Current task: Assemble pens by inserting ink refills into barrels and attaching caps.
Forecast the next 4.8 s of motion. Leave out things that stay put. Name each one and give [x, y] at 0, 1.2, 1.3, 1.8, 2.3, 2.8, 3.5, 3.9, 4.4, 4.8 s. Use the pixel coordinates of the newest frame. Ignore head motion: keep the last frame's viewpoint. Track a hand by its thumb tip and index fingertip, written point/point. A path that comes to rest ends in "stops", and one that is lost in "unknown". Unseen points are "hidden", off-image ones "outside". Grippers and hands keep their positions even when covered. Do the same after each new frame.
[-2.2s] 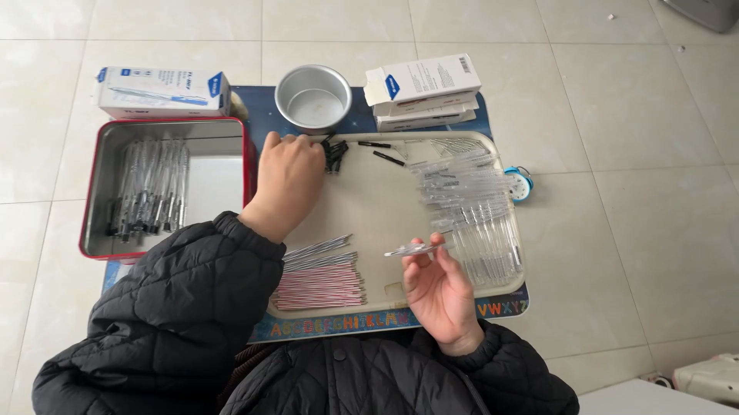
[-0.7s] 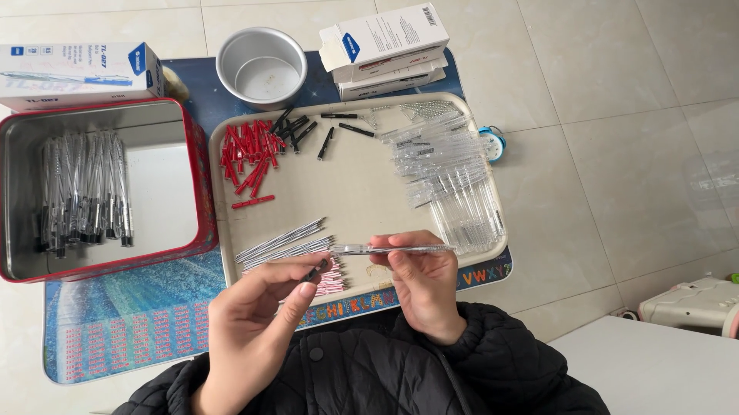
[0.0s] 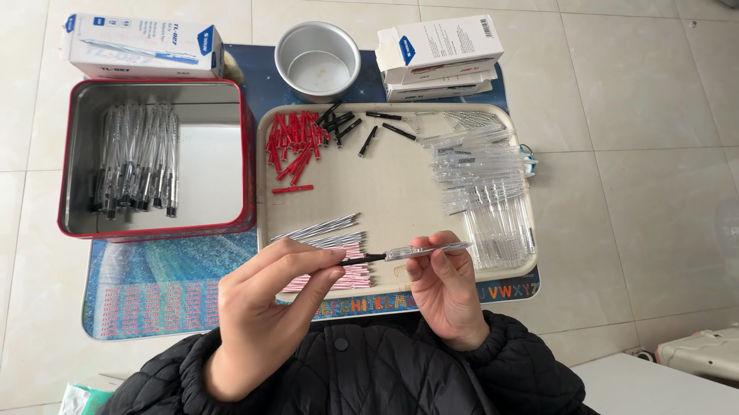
clear pen barrel: [427, 250] [418, 261] [418, 266] [418, 261] [406, 271] [417, 265] [382, 259] [127, 133] [189, 159] [189, 159]
black pen cap: [361, 259] [370, 277] [380, 279] [380, 266] [359, 272] [381, 275] [339, 269] [269, 232] [199, 195] [199, 195]
left hand: [339, 266]/[342, 261] [348, 280]/[363, 254] [360, 282]/[371, 264] [356, 266]/[363, 260] [377, 278]/[376, 273] [360, 283]/[370, 267] [354, 273]/[353, 275] [111, 163]/[98, 161] [175, 193]/[190, 187] [295, 237]/[299, 243]
right hand: [435, 255]/[432, 241] [425, 265]/[420, 253] [423, 267]/[419, 258] [419, 265]/[419, 257] [398, 277]/[398, 272] [419, 268]/[418, 261] [385, 278]/[385, 257] [487, 233]/[488, 231] [463, 242]/[475, 242] [466, 252]/[473, 253]

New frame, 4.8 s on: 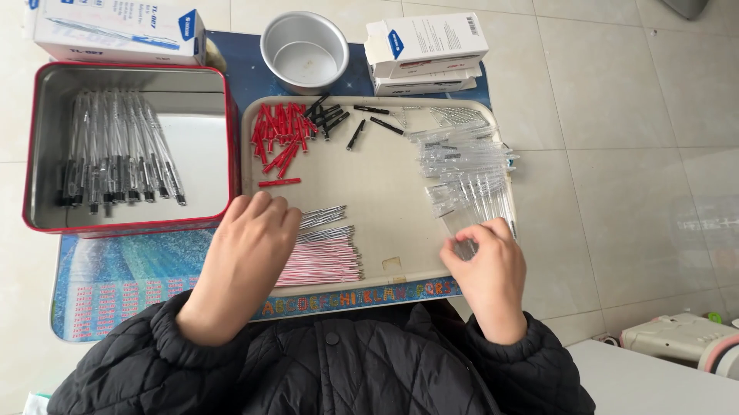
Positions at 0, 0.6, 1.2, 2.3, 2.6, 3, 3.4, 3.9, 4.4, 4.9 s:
clear pen barrel: [460, 225] [443, 247] [403, 221] [405, 212] [404, 214] [401, 214] [414, 215] [405, 215] [405, 215] [395, 228]
striped ink refill: hidden hidden hidden [326, 232] [346, 228] [384, 219] [408, 216] [402, 215] [405, 215] [399, 227]
black pen cap: [356, 135] [356, 135] [356, 135] [356, 135] [356, 135] [356, 135] [367, 123] [355, 200] [343, 229] [367, 238]
left hand: [281, 230]/[285, 236] [273, 228]/[281, 238] [271, 228]/[282, 236] [265, 242]/[282, 248] [288, 243]/[296, 254] [397, 251]/[385, 178] [347, 152]/[344, 145] [325, 210]/[328, 206] [320, 242]/[324, 234] [351, 253]/[359, 229]
right hand: [450, 244]/[458, 245] [435, 258]/[432, 264] [387, 227]/[385, 229] [399, 214]/[389, 214] [397, 219]/[388, 216] [410, 214]/[397, 208] [405, 217]/[398, 214] [400, 215]/[391, 212] [397, 217]/[384, 212] [390, 229]/[377, 228]

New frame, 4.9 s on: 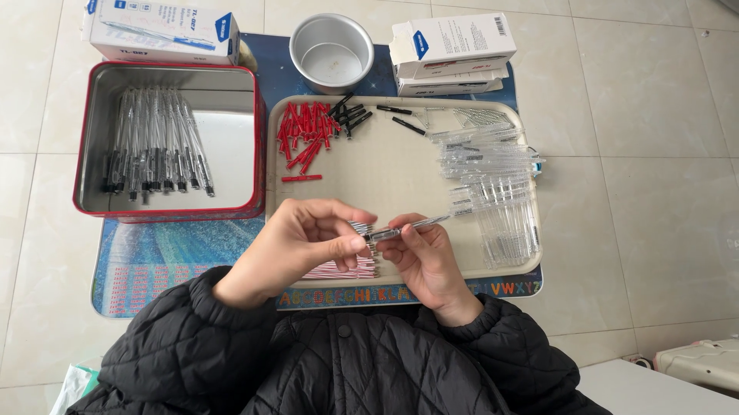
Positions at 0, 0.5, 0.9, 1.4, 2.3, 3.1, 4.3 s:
clear pen barrel: hidden hidden hidden hidden hidden [482, 246] [439, 225]
left hand: [364, 249]/[373, 227] [377, 259]/[380, 235] [362, 259]/[371, 242] [369, 271]/[370, 251] [161, 168]/[147, 175] [275, 242]/[280, 246] [278, 218]/[288, 231]
right hand: [404, 230]/[392, 228] [405, 233]/[394, 231] [404, 241]/[394, 240] [396, 246]/[390, 239] [474, 233]/[485, 236] [497, 280]/[505, 290] [431, 230]/[424, 224]

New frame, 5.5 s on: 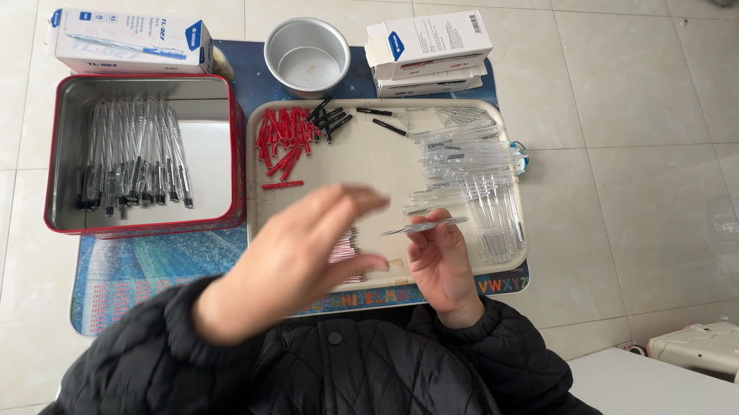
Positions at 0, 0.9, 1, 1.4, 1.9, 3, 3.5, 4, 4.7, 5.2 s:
clear pen barrel: [434, 225] [435, 229] [434, 228] [431, 225] [430, 227] [418, 249] [401, 268] [406, 274] [403, 265] [401, 259]
striped ink refill: [411, 229] [432, 230] [432, 228] [430, 225] [430, 227] [423, 248] [407, 269] [412, 273] [407, 264] [404, 257]
black pen cap: hidden [368, 145] [379, 175] [374, 243] [373, 239] [383, 257] [360, 265] [374, 280] [369, 278] [365, 277]
left hand: [388, 268]/[381, 204] [347, 155]/[340, 146] [354, 188]/[353, 181] [354, 251]/[351, 248] [353, 243]/[348, 242] [367, 274]/[370, 253] [383, 275]/[379, 266] [344, 283]/[389, 271] [391, 334]/[415, 324] [376, 285]/[365, 281]
right hand: [440, 228]/[432, 218] [439, 231]/[433, 224] [439, 229]/[432, 222] [432, 229]/[425, 221] [429, 230]/[421, 224] [399, 256]/[404, 248] [380, 274]/[385, 266] [403, 282]/[402, 270] [375, 258]/[368, 271] [442, 235]/[393, 242]

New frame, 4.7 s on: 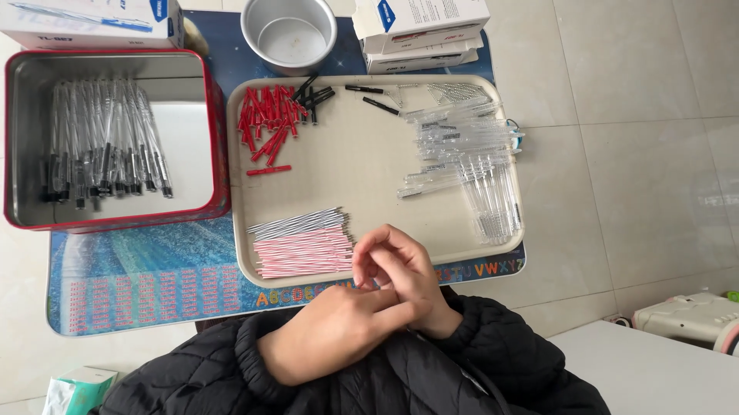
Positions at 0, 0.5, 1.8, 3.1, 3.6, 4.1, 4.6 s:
striped ink refill: [403, 251] [399, 244] [395, 236] hidden hidden hidden hidden
clear pen barrel: hidden hidden hidden hidden [479, 199] [499, 217] [469, 206]
striped ink refill: hidden hidden hidden hidden hidden [326, 210] [389, 250]
left hand: [387, 322]/[412, 311] [370, 275]/[359, 271] [378, 281]/[377, 278] [287, 225]/[284, 216] [291, 217]/[280, 214] [290, 217]/[285, 227] [359, 268]/[367, 258]
right hand: [368, 245]/[361, 258] [439, 219]/[387, 228] [385, 247]/[359, 231] [463, 216]/[471, 216] [479, 229]/[488, 237] [522, 254]/[511, 257] [462, 208]/[455, 209]

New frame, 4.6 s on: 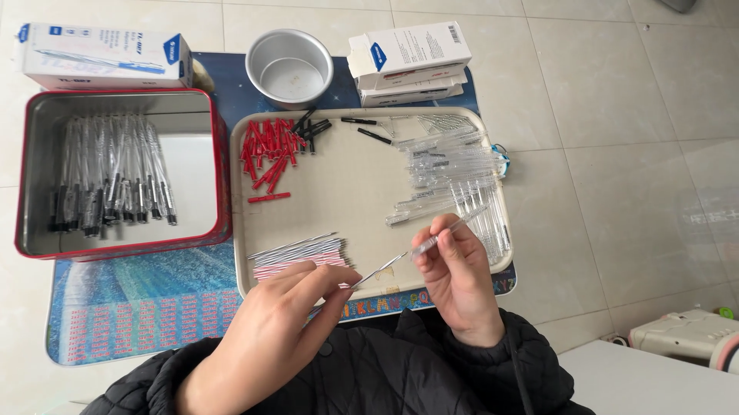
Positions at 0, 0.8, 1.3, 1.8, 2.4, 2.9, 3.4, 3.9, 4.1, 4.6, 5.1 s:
clear pen barrel: [448, 232] [436, 229] [434, 230] [427, 237] [416, 241] [413, 239] [409, 240] [414, 243] [417, 242] [416, 247] [416, 249]
striped ink refill: [372, 276] hidden hidden [424, 237] [416, 241] [416, 240] [413, 239] [420, 243] [423, 242] [421, 247] [422, 248]
black pen cap: [374, 136] [374, 136] [371, 174] [366, 242] [342, 235] [369, 238] [377, 242] [382, 242] [380, 245] [378, 249] [377, 255]
left hand: [344, 292]/[352, 283] [397, 151]/[393, 137] [365, 151]/[370, 153] [362, 241]/[350, 228] [330, 236]/[314, 233] [356, 254]/[347, 227] [365, 269]/[343, 231] [363, 266]/[356, 239] [360, 265]/[351, 238] [360, 269]/[353, 248] [352, 267]/[352, 260]
right hand: [442, 234]/[436, 235] [450, 228]/[439, 219] [452, 228]/[441, 221] [426, 240]/[414, 222] [411, 246]/[401, 229] [403, 243]/[391, 228] [400, 241]/[389, 231] [400, 248]/[390, 234] [404, 247]/[392, 234] [401, 253]/[391, 239] [401, 257]/[389, 244]

